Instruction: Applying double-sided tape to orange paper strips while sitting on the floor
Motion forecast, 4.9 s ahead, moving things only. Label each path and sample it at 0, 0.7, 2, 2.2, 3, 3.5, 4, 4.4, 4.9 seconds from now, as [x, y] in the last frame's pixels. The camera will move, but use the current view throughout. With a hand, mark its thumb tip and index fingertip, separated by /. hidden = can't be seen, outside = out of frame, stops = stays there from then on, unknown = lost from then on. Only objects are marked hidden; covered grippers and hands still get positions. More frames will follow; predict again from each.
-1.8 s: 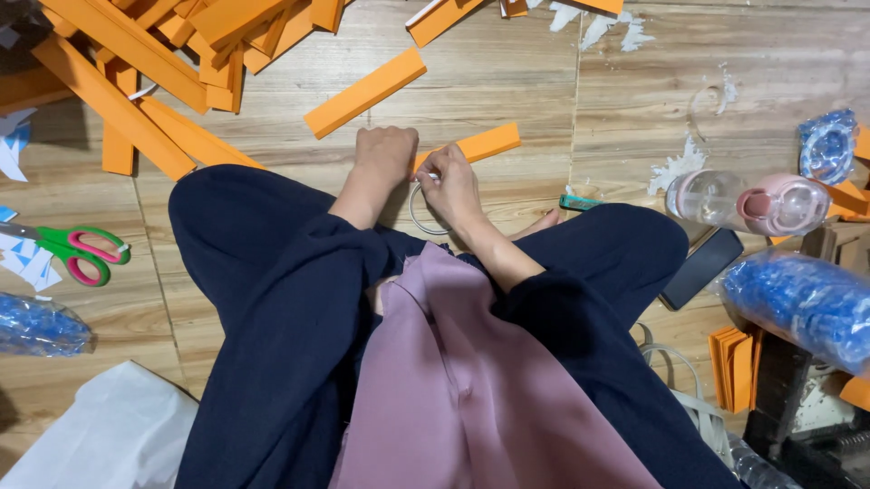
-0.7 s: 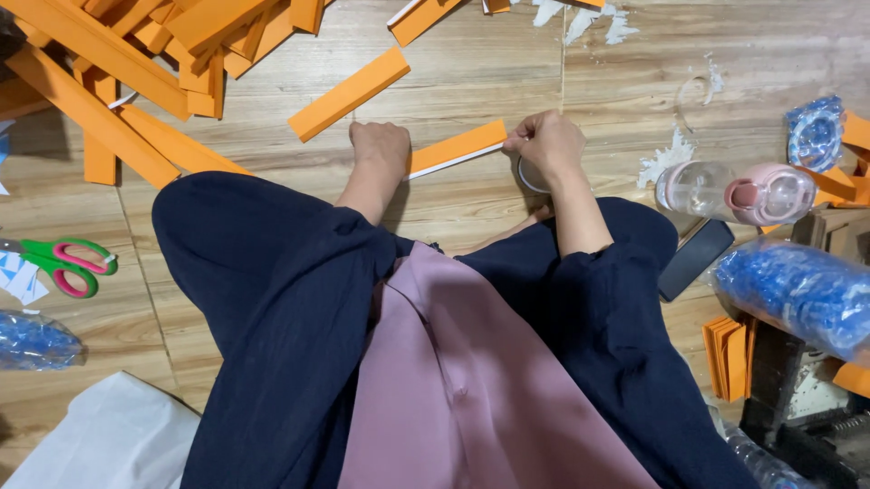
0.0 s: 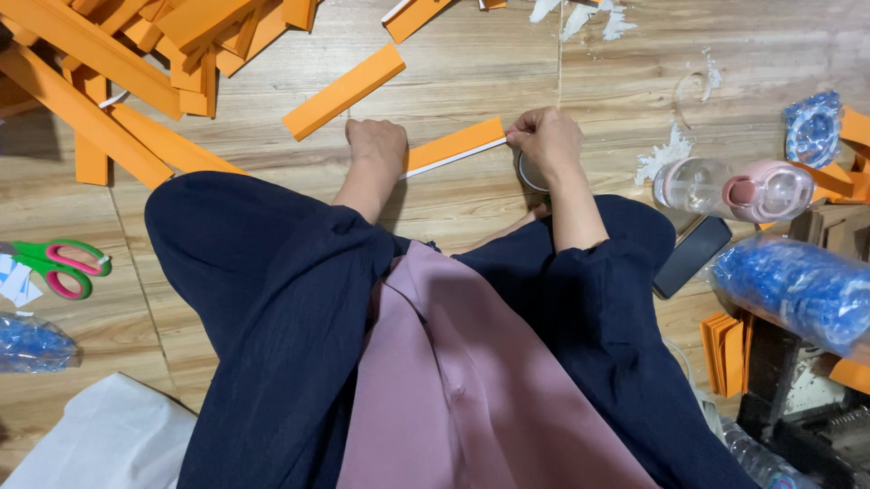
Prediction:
white double-sided tape roll: [536, 170] [536, 169] [515, 177] [498, 181] [495, 180] [529, 176] [490, 210] [489, 270] [496, 226]
folded orange paper strip: [453, 145] [453, 144] [438, 136] [414, 140] [409, 142] [411, 147] [390, 164] stops
left hand: [380, 153]/[388, 149] [383, 150]/[389, 148] [413, 146]/[415, 118] [483, 204]/[468, 143] [483, 197]/[472, 136] [485, 200]/[468, 132] [282, 186]/[263, 213] [136, 269]/[123, 293] [372, 196]/[359, 165]
right hand: [511, 138]/[514, 133] [511, 136]/[512, 132] [498, 135]/[504, 137] [481, 141]/[487, 144] [473, 141]/[479, 144] [538, 107]/[547, 101] [486, 148]/[479, 132] [495, 203]/[473, 183] [479, 145]/[459, 141]

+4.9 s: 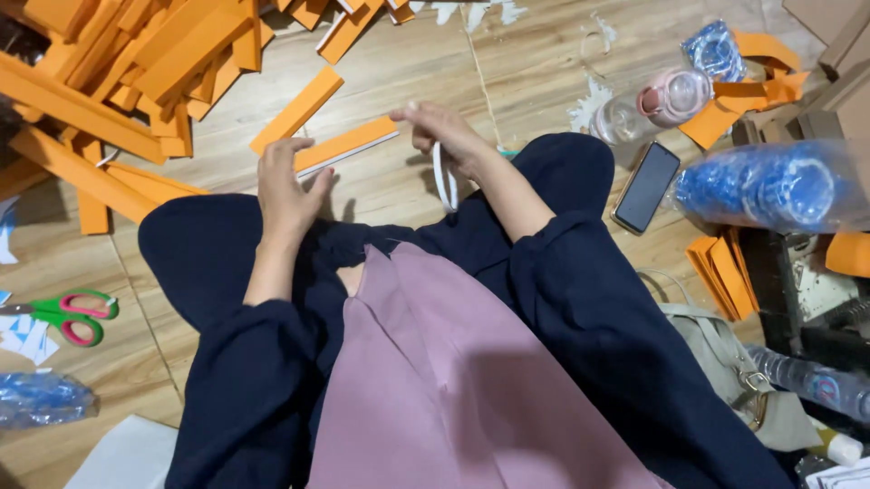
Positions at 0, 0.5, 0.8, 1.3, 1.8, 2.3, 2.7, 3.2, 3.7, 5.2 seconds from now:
white double-sided tape roll: [444, 177] [433, 186] [421, 158] [386, 125] [389, 184] [390, 179] [382, 174] [368, 173] stops
folded orange paper strip: [341, 147] [364, 152] [355, 136] hidden hidden hidden hidden hidden hidden hidden
folded orange paper strip: [296, 110] [296, 110] [296, 110] [340, 124] [366, 128] stops
left hand: [329, 170]/[310, 142] [345, 174]/[336, 169] [343, 137]/[332, 139] [323, 156]/[316, 156] [327, 148]/[327, 139] [330, 149]/[330, 139] [327, 148]/[330, 136] [328, 144]/[332, 141] [330, 148]/[333, 143] [337, 165]/[338, 146]
right hand: [407, 106]/[393, 111] [384, 168]/[370, 129] [382, 135]/[386, 131] [371, 101]/[377, 88] [360, 155]/[367, 162] [358, 164]/[367, 167] [354, 159]/[356, 156] [338, 154]/[343, 153] [341, 151]/[347, 150] [346, 156]/[351, 155]

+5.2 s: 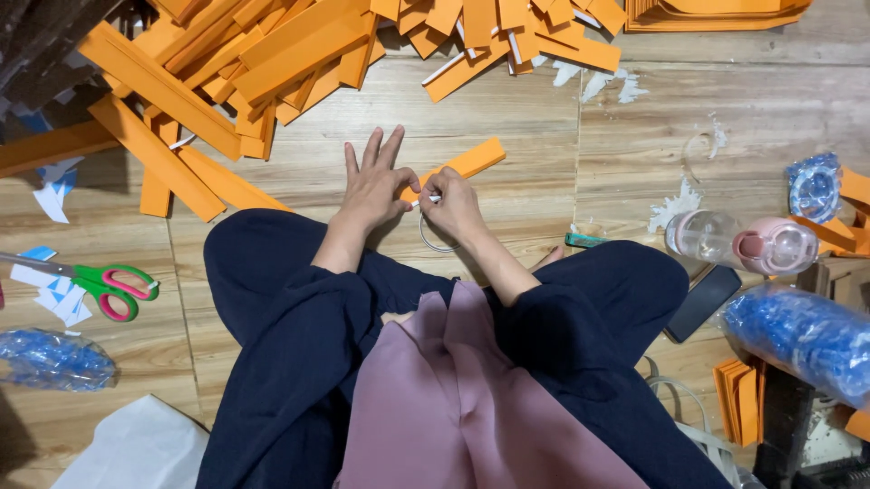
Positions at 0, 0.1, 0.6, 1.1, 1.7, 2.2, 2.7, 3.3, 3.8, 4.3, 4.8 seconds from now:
white double-sided tape roll: [442, 225] [442, 226] [489, 193] [537, 174] [534, 181] [533, 182] [527, 193] [553, 181] [522, 245] [508, 224] [508, 219]
folded orange paper strip: [453, 170] [453, 170] [454, 171] [458, 169] [457, 169] [458, 169] [457, 165] [428, 176] [393, 191] hidden hidden
left hand: [412, 209]/[418, 190] [411, 207]/[419, 191] [418, 183]/[422, 176] [412, 185]/[420, 177] [407, 186]/[418, 178] [408, 186]/[418, 177] [422, 172]/[429, 158] [495, 227]/[489, 166] [428, 200]/[415, 197] outside [347, 134]/[338, 135]
right hand: [422, 199]/[427, 199] [423, 198]/[428, 200] [458, 185]/[465, 180] [503, 160]/[508, 157] [506, 157]/[509, 153] [507, 155]/[510, 152] [505, 159]/[511, 158] [506, 157]/[505, 154] [489, 192]/[504, 188] [478, 190]/[487, 174] [474, 187]/[483, 177]

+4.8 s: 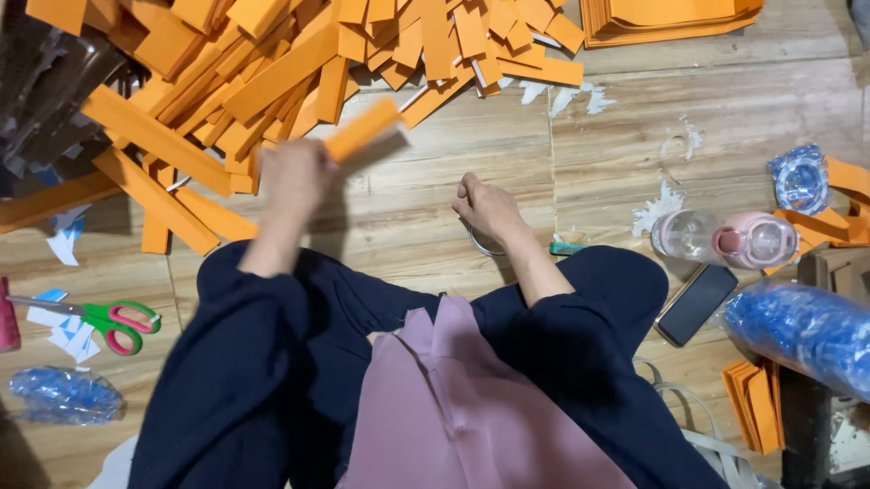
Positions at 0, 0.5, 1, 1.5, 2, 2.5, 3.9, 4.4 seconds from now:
white double-sided tape roll: [491, 232] [492, 237] [492, 238] [492, 238] [490, 239] [488, 231] [501, 227] [460, 265]
folded orange paper strip: [351, 136] [399, 177] [419, 196] [338, 160] stops
folded orange paper strip: [352, 139] [400, 180] [420, 203] [421, 203] [425, 194] [431, 197] [364, 176] [364, 176]
folded orange paper strip: [353, 141] [402, 182] [422, 207] [423, 207] [427, 198] [432, 201] [432, 211] [438, 200]
left hand: [332, 164]/[323, 166] [386, 209]/[375, 186] [403, 210]/[394, 204] [408, 230]/[395, 211] [411, 220]/[403, 222] [405, 216]/[411, 199] [401, 235]/[397, 228] [408, 227]/[407, 216]
right hand: [455, 205]/[464, 194] [460, 208]/[469, 200] [461, 208]/[469, 203] [462, 208]/[470, 205] [459, 217]/[464, 208] [461, 209]/[463, 178] [488, 198]/[492, 199] [431, 240]/[438, 238]

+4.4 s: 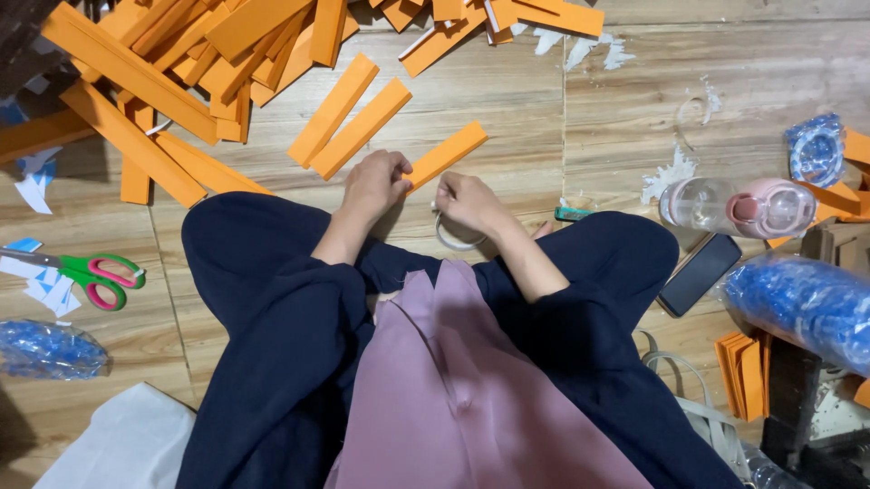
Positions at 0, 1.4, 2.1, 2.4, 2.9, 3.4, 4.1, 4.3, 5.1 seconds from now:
white double-sided tape roll: [461, 227] [426, 222] [498, 235] [489, 237] [493, 222] stops
folded orange paper strip: [440, 158] [436, 164] [446, 166] [435, 176] [442, 174] stops
left hand: [408, 185]/[408, 173] [386, 188]/[393, 187] [387, 184]/[398, 172] [394, 202]/[392, 182] [385, 181]/[377, 164] [390, 176]/[392, 161] [401, 176]/[413, 165] [394, 180]/[407, 167] [404, 178]/[409, 168]
right hand: [432, 199]/[439, 198] [397, 199]/[406, 198] [459, 187]/[471, 177] [457, 196]/[481, 152] [460, 201]/[470, 151] [537, 143]/[527, 158] [459, 192]/[464, 173] [460, 193]/[463, 178] [654, 131]/[640, 172]

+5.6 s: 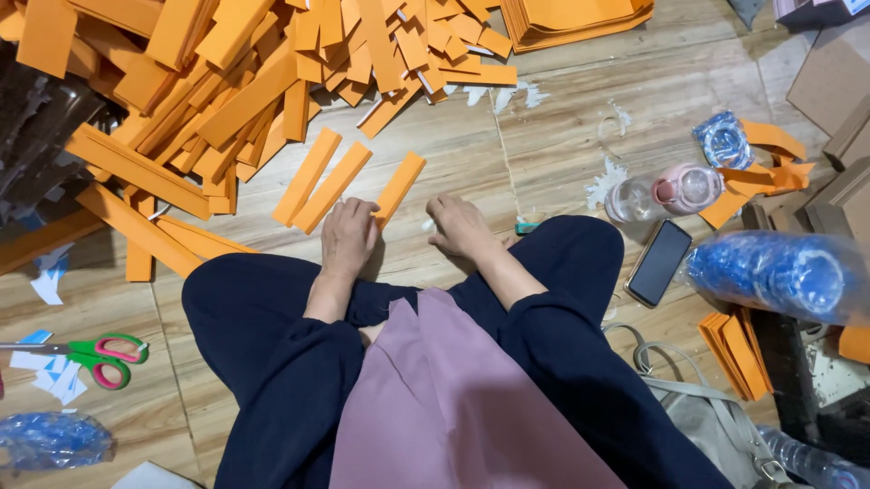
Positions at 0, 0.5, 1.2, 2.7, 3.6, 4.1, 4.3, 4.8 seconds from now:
white double-sided tape roll: [453, 239] [465, 232] [408, 237] [420, 261] stops
left hand: [373, 219]/[376, 212] [372, 221]/[375, 214] [400, 241]/[394, 237] [405, 235]/[403, 244] [410, 241]/[403, 241] stops
right hand: [430, 241]/[432, 212] [467, 219]/[462, 202] [428, 227]/[427, 217] [415, 252]/[408, 243] [415, 257]/[403, 237] [417, 256]/[404, 238] [416, 256]/[401, 235] [417, 254]/[402, 229]

